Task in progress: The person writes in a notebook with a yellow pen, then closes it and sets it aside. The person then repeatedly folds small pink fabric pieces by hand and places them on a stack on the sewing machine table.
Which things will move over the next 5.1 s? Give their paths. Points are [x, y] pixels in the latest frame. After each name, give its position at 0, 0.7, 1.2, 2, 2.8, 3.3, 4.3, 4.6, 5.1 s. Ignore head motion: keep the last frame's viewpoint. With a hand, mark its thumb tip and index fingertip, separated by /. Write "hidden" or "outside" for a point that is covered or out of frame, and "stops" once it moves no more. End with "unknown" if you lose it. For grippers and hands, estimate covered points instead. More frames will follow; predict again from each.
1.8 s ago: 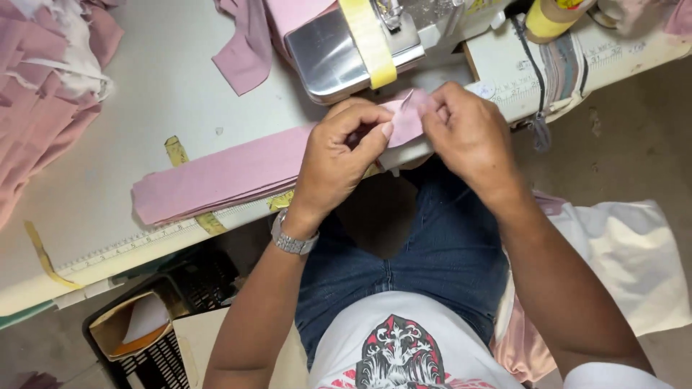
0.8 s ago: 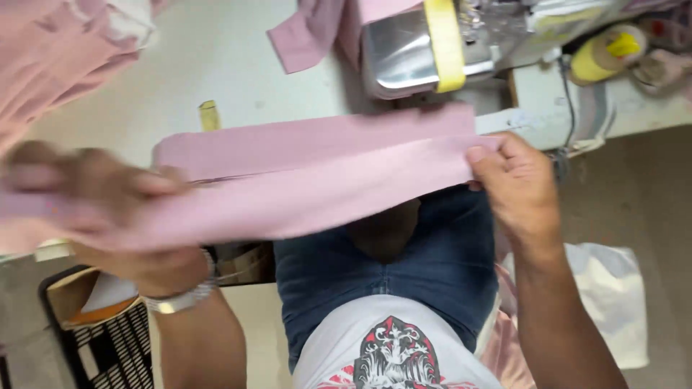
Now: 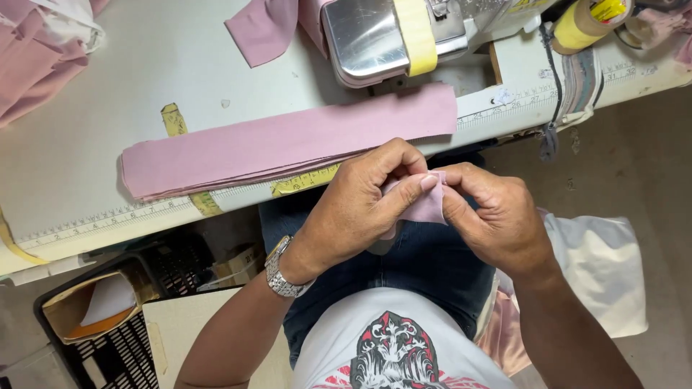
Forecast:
pink fabric strip: [422, 203] [427, 185] [428, 47] [434, 50] [423, 36] outside outside stops
pink fabric strip: [290, 140] [290, 140] [290, 140] [290, 140] [290, 140] [290, 140] [290, 140] [285, 139] [315, 126]
left hand: [432, 178]/[418, 187] [409, 158]/[407, 138] [428, 33]/[420, 15] [419, 18]/[435, 26] [413, 10]/outside outside [431, 112]/[436, 105] [440, 113]/[442, 110] [111, 167]/[123, 127]
right hand: [439, 190]/[425, 179] [448, 162]/[436, 165] [453, 46]/[465, 37] [452, 54]/[459, 12] [454, 35]/[458, 12] [448, 27]/[459, 20] [479, 156]/[474, 145] [497, 125]/[482, 125] [499, 81]/[487, 81]

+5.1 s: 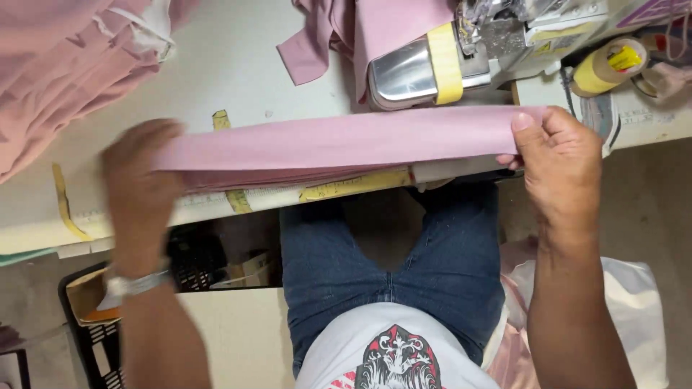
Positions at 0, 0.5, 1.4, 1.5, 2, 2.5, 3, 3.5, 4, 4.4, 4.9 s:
pink fabric strip: [346, 140] [436, 207] [446, 207] [449, 171] [457, 69] [422, 0] [395, 15] stops
pink fabric strip: hidden [321, 148] [321, 148] [321, 148] [321, 148] [321, 148] [321, 148] [323, 151] [316, 152] [297, 163] [295, 158]
left hand: [166, 160]/[182, 127] [429, 184]/[437, 180] [440, 180]/[440, 154] [440, 146]/[444, 126] [450, 48]/[449, 39] outside [459, 147]/[461, 135] [463, 140]/[464, 136] [439, 135]/[446, 132] [399, 160]/[379, 117] [103, 164]/[86, 147]
right hand: [517, 115]/[506, 114] [461, 174]/[447, 176] [464, 180]/[446, 179] [480, 151]/[467, 147] [483, 65]/[491, 62] [488, 77]/[505, 83] [520, 169]/[520, 164] [478, 134]/[471, 126] [479, 132]/[480, 131] [433, 135]/[432, 150] [496, 134]/[492, 142]

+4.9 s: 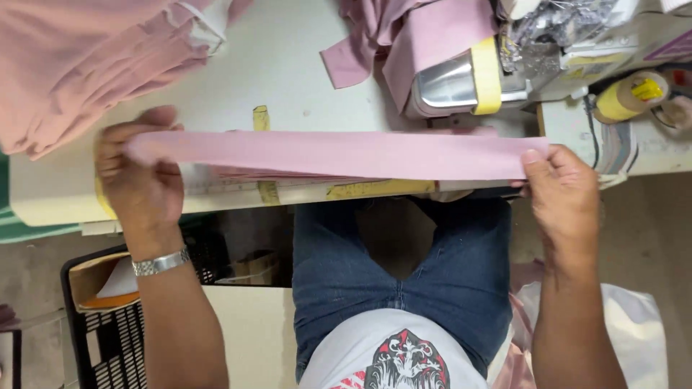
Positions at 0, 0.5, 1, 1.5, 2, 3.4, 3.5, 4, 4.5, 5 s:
pink fabric strip: [341, 153] [484, 207] [478, 204] [503, 101] [484, 63] [446, 35] stops
pink fabric strip: hidden [354, 155] [354, 155] [354, 155] [354, 155] [382, 149] [386, 142] [322, 152] [462, 212] [458, 210]
left hand: [158, 143]/[148, 124] [495, 183]/[496, 184] [492, 185]/[476, 176] [503, 90]/[502, 81] [494, 38]/[487, 40] [396, 151]/[412, 116] [323, 145]/[344, 109] [166, 141]/[145, 117] [475, 182]/[470, 189] [476, 183]/[467, 178]
right hand: [526, 151]/[521, 158] [492, 193]/[483, 187] [490, 200]/[472, 194] [521, 106]/[533, 94] [522, 77]/[534, 81] [495, 139]/[479, 142] [544, 131]/[525, 130] [532, 153]/[524, 154] [474, 189]/[464, 187] [485, 193]/[466, 187]

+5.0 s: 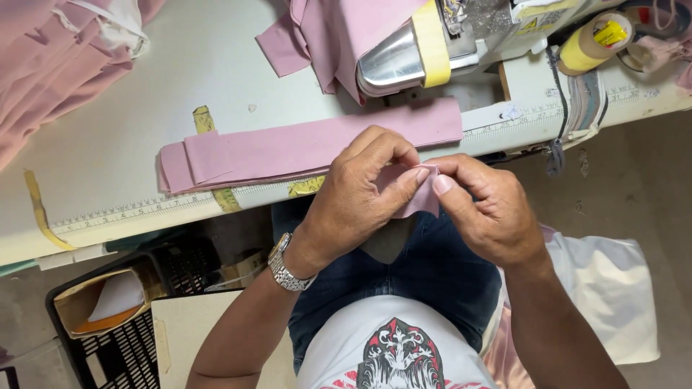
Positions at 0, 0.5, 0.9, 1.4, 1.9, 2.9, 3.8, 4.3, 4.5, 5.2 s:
pink fabric strip: [419, 194] [445, 84] [437, 61] outside [383, 8] [383, 8] [383, 8] [383, 8] [383, 8] hidden
pink fabric strip: [314, 144] [314, 144] [314, 144] [314, 144] [315, 146] [276, 182] [426, 197] [434, 152] [442, 84] [411, 25]
left hand: [423, 170]/[414, 166] [449, 66]/[440, 63] [429, 27]/[432, 25] outside [452, 127]/[451, 124] [127, 165]/[129, 148] [445, 175]/[427, 181] [449, 113]/[451, 98] [457, 61]/[443, 60] outside
right hand: [438, 178]/[420, 172] [471, 73]/[480, 62] [467, 52]/[480, 48] [498, 111]/[507, 109] [516, 140]/[512, 137] [466, 151]/[462, 158] [447, 179]/[432, 172] [477, 113]/[461, 123] [469, 77]/[481, 64] [468, 42]/[479, 51]

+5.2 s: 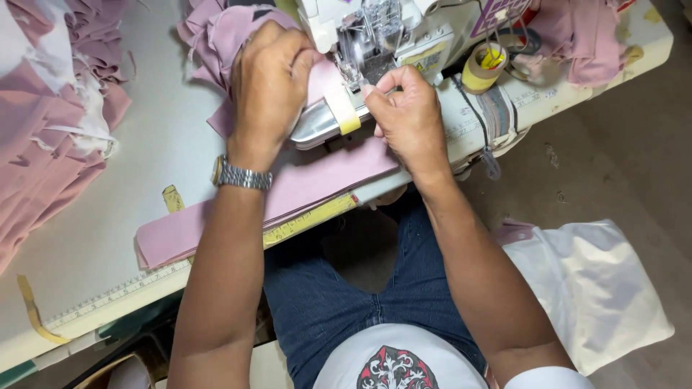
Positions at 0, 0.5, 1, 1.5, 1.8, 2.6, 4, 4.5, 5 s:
pink fabric strip: [322, 84] [289, 80] [289, 80] [289, 80] [289, 80] [289, 80] hidden hidden hidden
pink fabric strip: [281, 194] [281, 194] [262, 202] [233, 210] [270, 183] [352, 226] [349, 104] [302, 57] [294, 74]
left hand: [322, 51]/[310, 62] [380, 164]/[380, 150] [378, 159]/[378, 160] [351, 182]/[339, 161] [161, 245]/[165, 199] [364, 198]/[364, 204] [335, 86]/[338, 82] [293, 46]/[282, 30] [385, 161]/[380, 154]
right hand: [366, 89]/[376, 94] [434, 158]/[437, 155] [415, 155]/[406, 151] [352, 171]/[353, 171] [414, 115]/[404, 104] [379, 201]/[376, 197] [371, 98]/[379, 96] [386, 111]/[395, 116] [433, 156]/[435, 155]

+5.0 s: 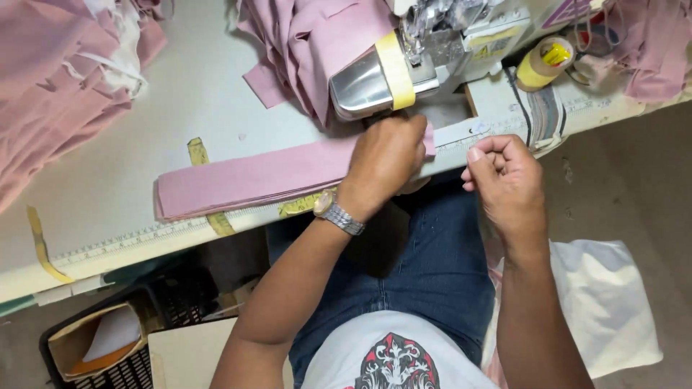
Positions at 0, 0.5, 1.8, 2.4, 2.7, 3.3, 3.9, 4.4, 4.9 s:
pink fabric strip: [294, 169] [300, 167] [417, 209] [407, 168] [407, 87] [359, 25] [346, 41] stops
pink fabric strip: hidden hidden [318, 170] [318, 170] [318, 170] [318, 170] [318, 170] [293, 175] [289, 170]
left hand: [422, 144]/[419, 137] [389, 160]/[390, 131] [426, 183]/[415, 189] [413, 128]/[414, 113] [405, 57]/[412, 61] outside [406, 145]/[409, 143] [425, 145]/[416, 146] [421, 152]/[418, 138]
right hand: [475, 147]/[476, 146] [434, 126]/[428, 136] [427, 194]/[416, 190] [443, 128]/[432, 133] [434, 81]/[441, 70] [449, 116]/[453, 111] [458, 173]/[456, 179] [481, 164]/[474, 161] [421, 133]/[421, 141]

